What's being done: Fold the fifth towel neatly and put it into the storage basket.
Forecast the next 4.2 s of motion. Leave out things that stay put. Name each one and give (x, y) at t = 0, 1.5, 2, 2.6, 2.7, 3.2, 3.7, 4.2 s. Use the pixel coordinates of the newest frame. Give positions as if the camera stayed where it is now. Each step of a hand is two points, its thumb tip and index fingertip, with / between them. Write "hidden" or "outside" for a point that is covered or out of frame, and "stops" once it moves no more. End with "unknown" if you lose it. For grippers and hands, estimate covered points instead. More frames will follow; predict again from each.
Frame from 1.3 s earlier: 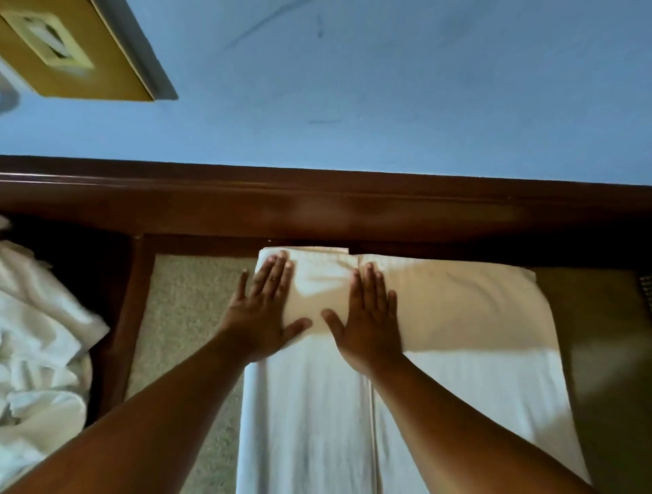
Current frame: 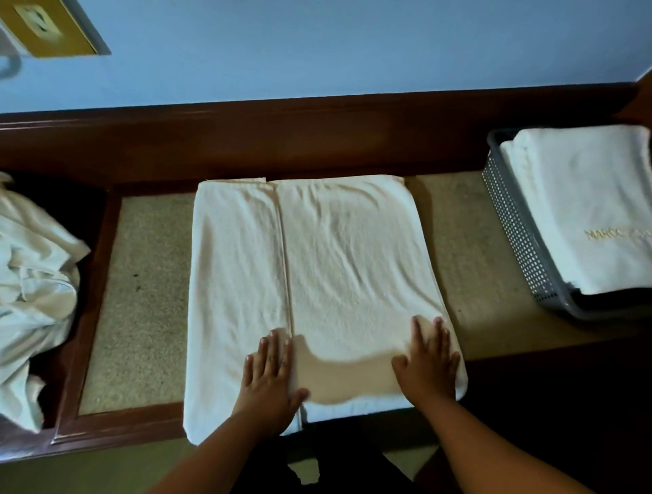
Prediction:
white hotel towel with gold lettering: (316, 300) (250, 343) (266, 332) (268, 369) (266, 371) (256, 344) (263, 316) (262, 293)
left hand: (307, 386)/(284, 337) outside/(135, 452) (231, 481)/(229, 451) (233, 489)/(230, 485) (220, 491)/(216, 491) (216, 459)/(212, 455) (247, 382)/(229, 347) (238, 285)/(243, 260)
right hand: (402, 358)/(419, 319) (211, 489)/(207, 447) (337, 454)/(363, 430) outside/(340, 493) outside (319, 459)/(321, 458) (319, 320)/(314, 305) (304, 323)/(297, 311)

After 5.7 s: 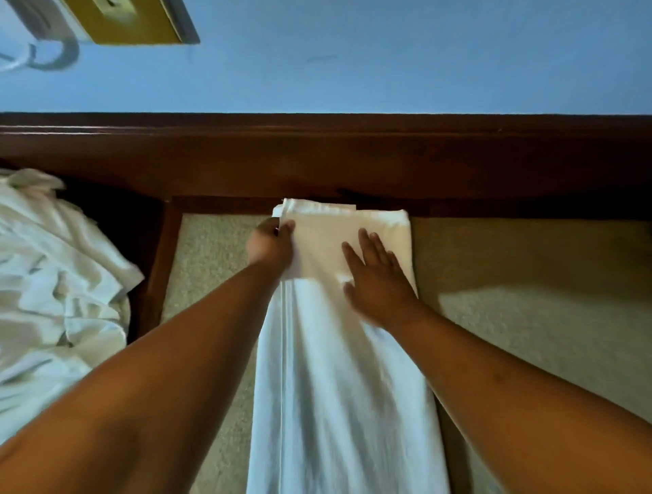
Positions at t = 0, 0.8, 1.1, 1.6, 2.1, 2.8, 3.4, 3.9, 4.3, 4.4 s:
white hotel towel with gold lettering: (344, 362) (345, 383) (345, 393) (348, 425) outside outside outside outside (343, 437) (345, 420)
left hand: (289, 221)/(291, 232) outside outside outside outside outside outside outside (262, 438)/(258, 429) (269, 415)/(266, 411)
right hand: (346, 281)/(347, 238) outside/(412, 435) outside/(429, 493) outside outside outside outside outside (454, 429)/(452, 432) (451, 403)/(458, 418)

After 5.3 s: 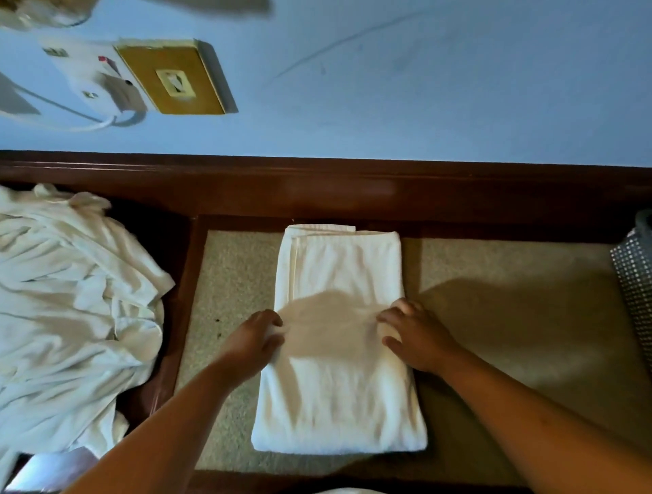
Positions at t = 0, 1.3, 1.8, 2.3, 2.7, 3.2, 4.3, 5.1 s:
white hotel towel with gold lettering: (338, 344) (340, 308) (340, 306) (328, 269) (307, 332) (302, 334) (303, 364) (304, 348)
left hand: (283, 339)/(280, 325) (315, 229)/(308, 224) (306, 232)/(299, 239) (254, 303)/(244, 282) (253, 416)/(240, 378) (223, 379)/(220, 387) (283, 417)/(272, 366) (297, 295)/(293, 256)
right hand: (383, 339)/(377, 315) (387, 224)/(388, 225) (376, 239)/(388, 238) (424, 304)/(417, 268) (349, 424)/(367, 379) (355, 396)/(362, 406) (314, 438)/(313, 389) (327, 291)/(335, 256)

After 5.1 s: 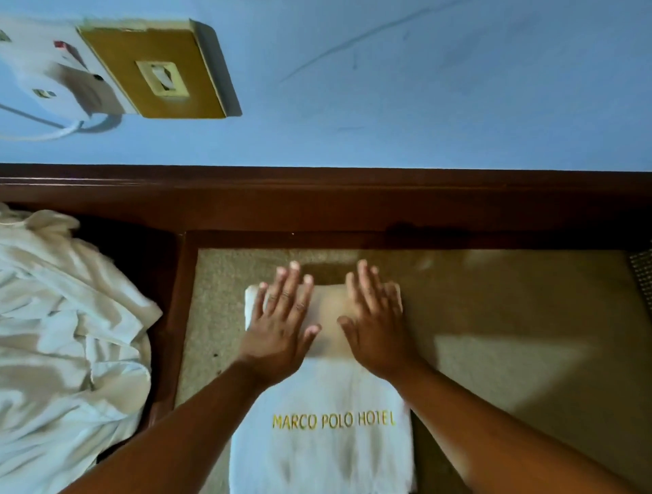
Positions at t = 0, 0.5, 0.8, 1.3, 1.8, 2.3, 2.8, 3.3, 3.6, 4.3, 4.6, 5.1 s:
white hotel towel with gold lettering: (324, 387) (320, 380) (325, 389) (523, 410) outside outside outside outside outside outside outside outside
left hand: (312, 324)/(305, 279) (279, 352)/(254, 347) (292, 396)/(289, 387) outside/(587, 465) outside outside outside outside outside outside outside outside
right hand: (344, 317)/(352, 276) (371, 354)/(403, 335) (378, 406)/(389, 377) outside outside outside outside outside outside outside outside outside

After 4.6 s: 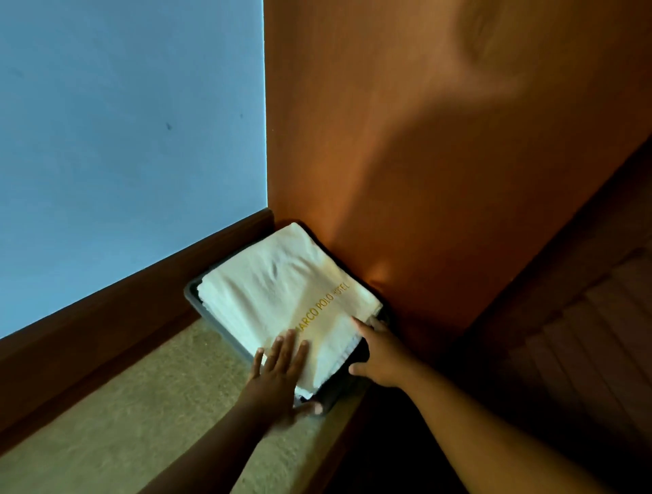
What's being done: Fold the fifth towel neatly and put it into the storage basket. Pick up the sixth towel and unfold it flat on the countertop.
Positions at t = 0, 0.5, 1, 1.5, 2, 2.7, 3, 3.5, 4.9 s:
left hand: (328, 401)/(301, 335) (269, 391)/(236, 323) outside unknown
right hand: (348, 368)/(354, 314) (310, 368)/(303, 322) outside unknown

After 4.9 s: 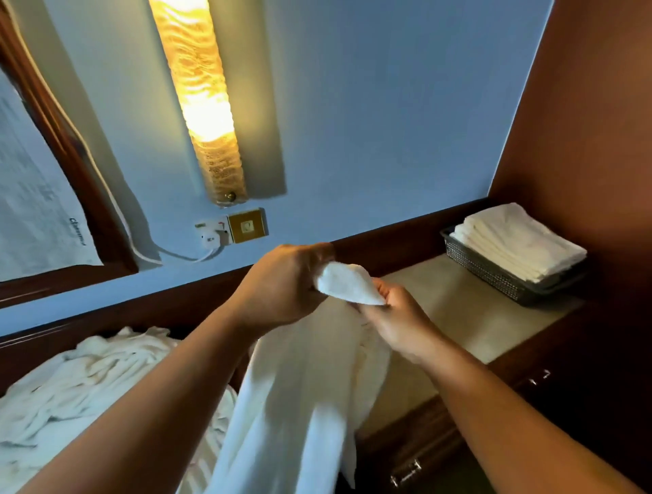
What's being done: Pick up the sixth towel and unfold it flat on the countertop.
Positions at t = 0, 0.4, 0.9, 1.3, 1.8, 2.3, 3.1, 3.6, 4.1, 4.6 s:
crumpled white towel: (301, 392) (395, 356) (641, 423) outside outside outside outside outside outside outside
left hand: (331, 285)/(328, 278) (341, 282)/(345, 278) (479, 286)/(482, 287) (624, 367)/(598, 383) (640, 435)/(625, 473) (538, 491)/outside (533, 444)/(540, 460) outside outside (466, 454)/(475, 465)
right hand: (346, 294)/(345, 294) (452, 273)/(441, 264) (519, 317)/(488, 281) outside outside/(635, 401) outside outside outside outside/(643, 391) outside

